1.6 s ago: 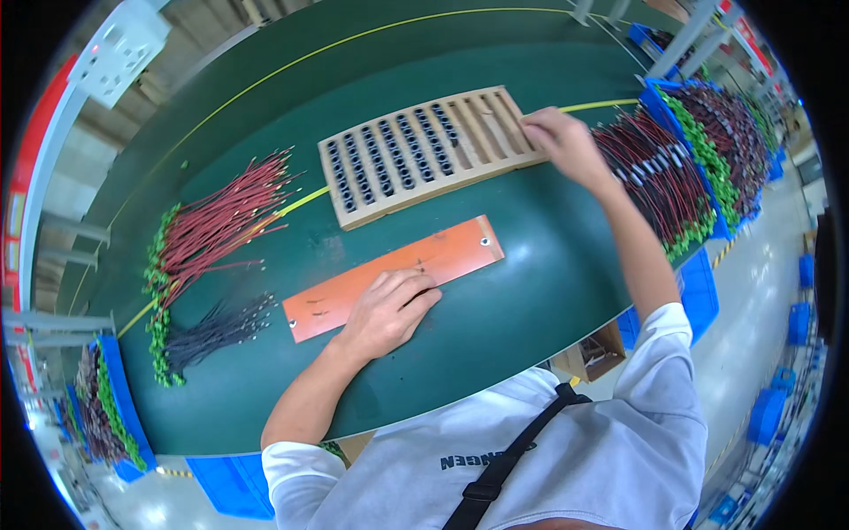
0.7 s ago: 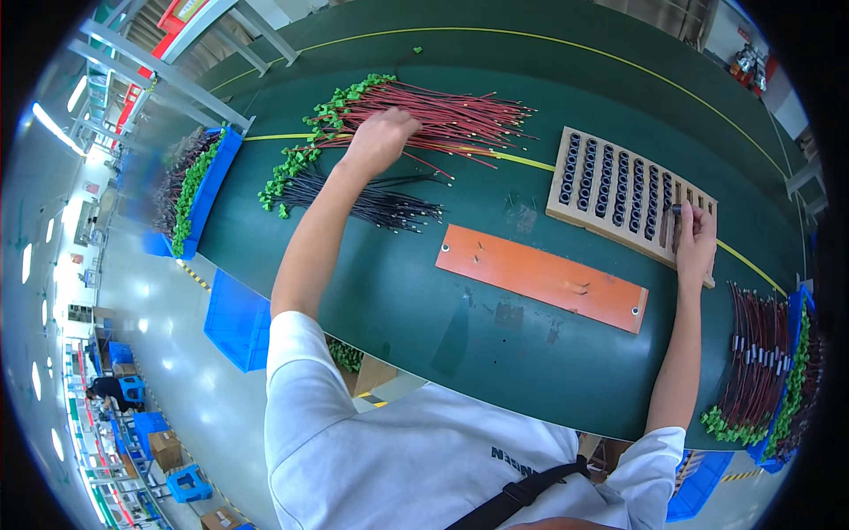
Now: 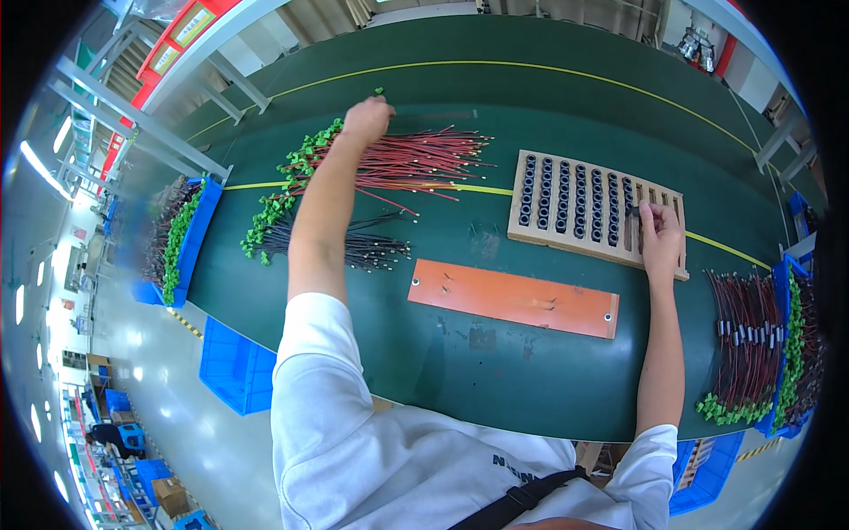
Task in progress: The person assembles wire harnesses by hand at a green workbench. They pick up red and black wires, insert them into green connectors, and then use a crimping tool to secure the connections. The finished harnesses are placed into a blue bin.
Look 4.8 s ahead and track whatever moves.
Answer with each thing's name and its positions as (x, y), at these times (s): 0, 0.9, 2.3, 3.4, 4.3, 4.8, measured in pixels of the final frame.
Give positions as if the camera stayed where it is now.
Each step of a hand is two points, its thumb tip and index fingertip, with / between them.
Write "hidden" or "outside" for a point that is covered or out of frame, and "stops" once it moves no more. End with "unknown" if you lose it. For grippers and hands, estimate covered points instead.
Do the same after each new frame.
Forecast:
red and black wire pair with green connectors: hidden (341, 258) (542, 319) (521, 320) (532, 313) (534, 316)
dark grey ferrite sleeve: (635, 211) (645, 211) hidden (590, 319) (598, 302) (572, 312)
left hand: (384, 118)/(392, 115) (322, 254)/(321, 248) (522, 319)/(509, 332) (527, 315)/(524, 329) (531, 316)/(529, 320) (545, 320)/(546, 328)
right hand: (645, 204)/(646, 208) (650, 204)/(652, 206) (552, 307)/(529, 301) (572, 301)/(578, 269) (606, 288)/(611, 278) (590, 297)/(565, 278)

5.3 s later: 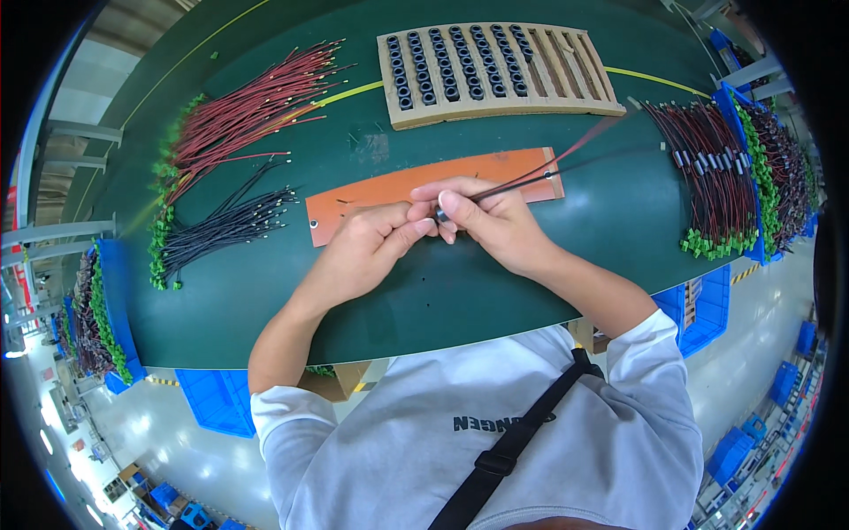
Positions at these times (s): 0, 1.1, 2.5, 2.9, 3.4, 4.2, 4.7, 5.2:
red and black wire pair with green connectors: (478, 197) (432, 178) (441, 176) (451, 169) (446, 161) (419, 149) (368, 169) (384, 159)
dark grey ferrite sleeve: (443, 215) (417, 184) (416, 187) (420, 185) (419, 171) (408, 181) (406, 195) (414, 200)
left hand: (424, 228)/(425, 232) (325, 209)/(317, 183) (350, 246)/(343, 224) (338, 228)/(333, 213) (348, 222)/(341, 194) (338, 202)/(338, 183) (305, 167)/(315, 133) (295, 193)/(295, 182)
right hand: (447, 198)/(420, 199) (418, 161)/(400, 166) (420, 164)/(407, 179) (420, 163)/(410, 175) (419, 171)/(407, 161) (390, 189)/(385, 187) (393, 196)/(400, 203) (408, 179)/(407, 193)

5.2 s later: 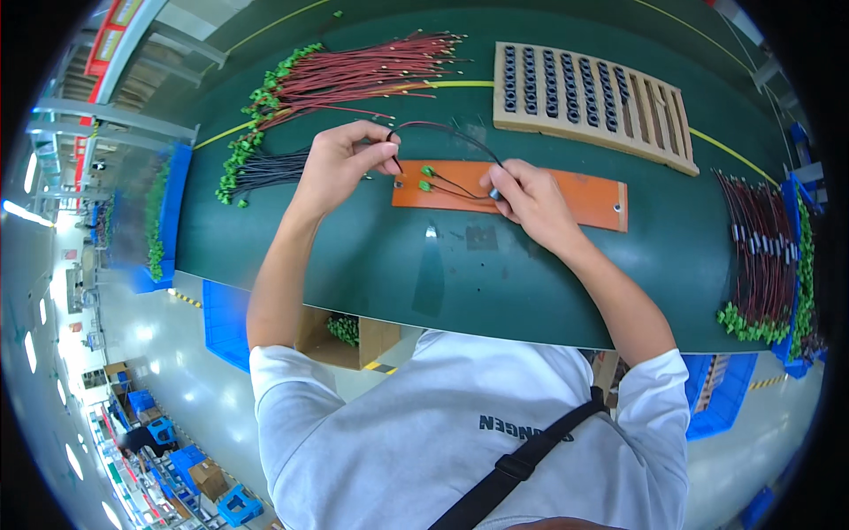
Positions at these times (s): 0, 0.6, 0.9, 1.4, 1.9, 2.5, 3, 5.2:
red and black wire pair with green connectors: (480, 147) (485, 135) (487, 157) (502, 169) (496, 182) (524, 194) stops
left hand: (393, 150)/(396, 140) (461, 181)/(451, 172) (466, 212)/(458, 218) (479, 209)/(470, 207) (481, 201)/(475, 195) (535, 189)/(535, 195) (526, 202)/(528, 203) (535, 198)/(537, 203)
right hand: (497, 171)/(491, 185) (496, 163)/(486, 181) (492, 164)/(488, 186) (490, 169)/(499, 174) (522, 192)/(520, 189) (581, 189)/(579, 180) (562, 193)/(557, 193) (567, 190)/(564, 200)

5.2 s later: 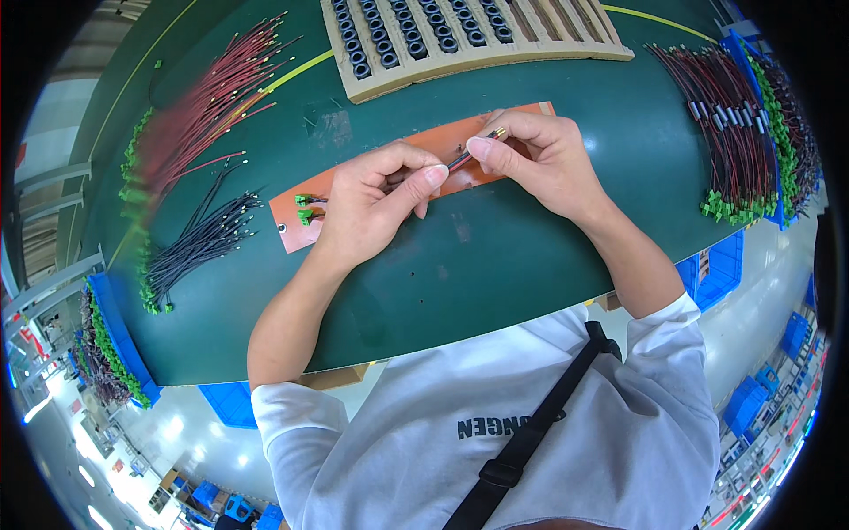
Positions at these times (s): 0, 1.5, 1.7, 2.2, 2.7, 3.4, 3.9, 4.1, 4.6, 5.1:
red and black wire pair with green connectors: (422, 178) (405, 172) (412, 168) (432, 165) (437, 159) (454, 157) (476, 154) (454, 159) stops
dark grey ferrite sleeve: (395, 182) (409, 175) (417, 169) (440, 163) stops
left hand: (436, 173)/(443, 175) (402, 184)/(385, 189) (413, 179)/(396, 181) (433, 171)/(421, 144) (439, 168)/(428, 141) (485, 132)/(488, 126) (506, 142)/(503, 147) (512, 144)/(505, 150) (461, 136)/(465, 110) (433, 177)/(439, 144)
right hand: (474, 147)/(475, 158) (477, 152)/(488, 152) (483, 150)/(492, 150) (506, 142)/(518, 142) (509, 145)/(526, 147) (532, 131)/(547, 141) (528, 127)/(546, 139) (525, 121)/(543, 132) (525, 110)/(546, 126) (533, 104)/(547, 122)

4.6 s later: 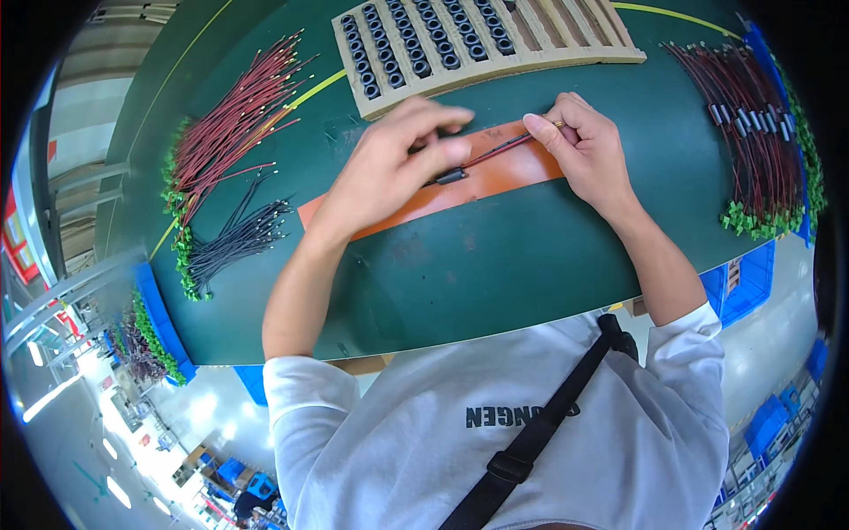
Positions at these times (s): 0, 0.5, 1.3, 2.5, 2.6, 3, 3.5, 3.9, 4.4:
red and black wire pair with green connectors: (458, 171) (455, 171) (445, 178) (448, 189) (445, 185) (444, 184) (436, 176) (435, 175) (441, 181)
dark grey ferrite sleeve: (450, 176) (449, 174) (439, 183) (453, 189) (448, 187) (444, 186) (440, 175) (437, 176) (434, 188)
left hand: (463, 154)/(468, 127) (442, 190)/(445, 160) (445, 196)/(451, 168) (456, 199)/(446, 179) (456, 199)/(447, 180) (454, 197)/(448, 168) (449, 196)/(444, 170) (436, 193)/(433, 164) (420, 207)/(415, 178)
right hand: (526, 123)/(550, 137) (531, 118)/(549, 135) (527, 129)/(550, 143) (513, 110)/(482, 130) (514, 107)/(483, 118) (522, 103)/(484, 113) (501, 128)/(491, 155) (499, 128)/(482, 139) (453, 182)/(429, 178)

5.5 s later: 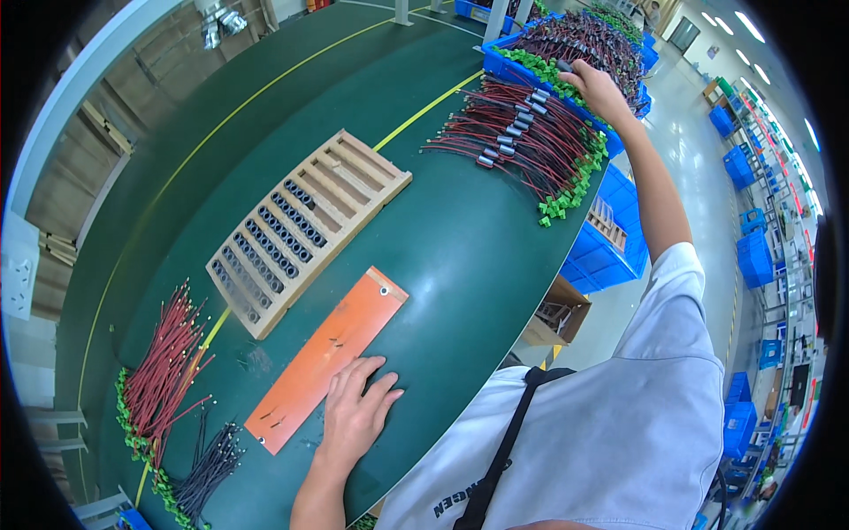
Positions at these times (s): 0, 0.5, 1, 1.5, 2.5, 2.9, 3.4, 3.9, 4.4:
red and black wire pair with green connectors: (562, 68) (551, 91) (530, 103) hidden hidden hidden hidden hidden hidden
dark grey ferrite sleeve: (564, 66) (549, 89) (529, 106) hidden hidden hidden hidden hidden hidden
red wire with green connector: hidden hidden hidden hidden hidden (149, 351) (138, 353) (53, 414) (201, 454)
dark grey ferrite sleeve: (312, 204) (312, 204) (312, 204) (311, 194) (316, 194) (313, 193) (315, 189) (316, 188) (318, 183)
left hand: (398, 394)/(390, 379) (392, 392)/(388, 379) (397, 388)/(393, 373) (291, 414)/(289, 401) (148, 362)/(149, 353) (147, 364)/(148, 360) (130, 366)/(127, 356) (59, 419)/(54, 409) (203, 480)/(194, 470)
right hand: (559, 76)/(571, 72) (556, 98)/(555, 93) (525, 91)/(523, 85) (313, 192)/(320, 179) (316, 184)/(322, 179) stops

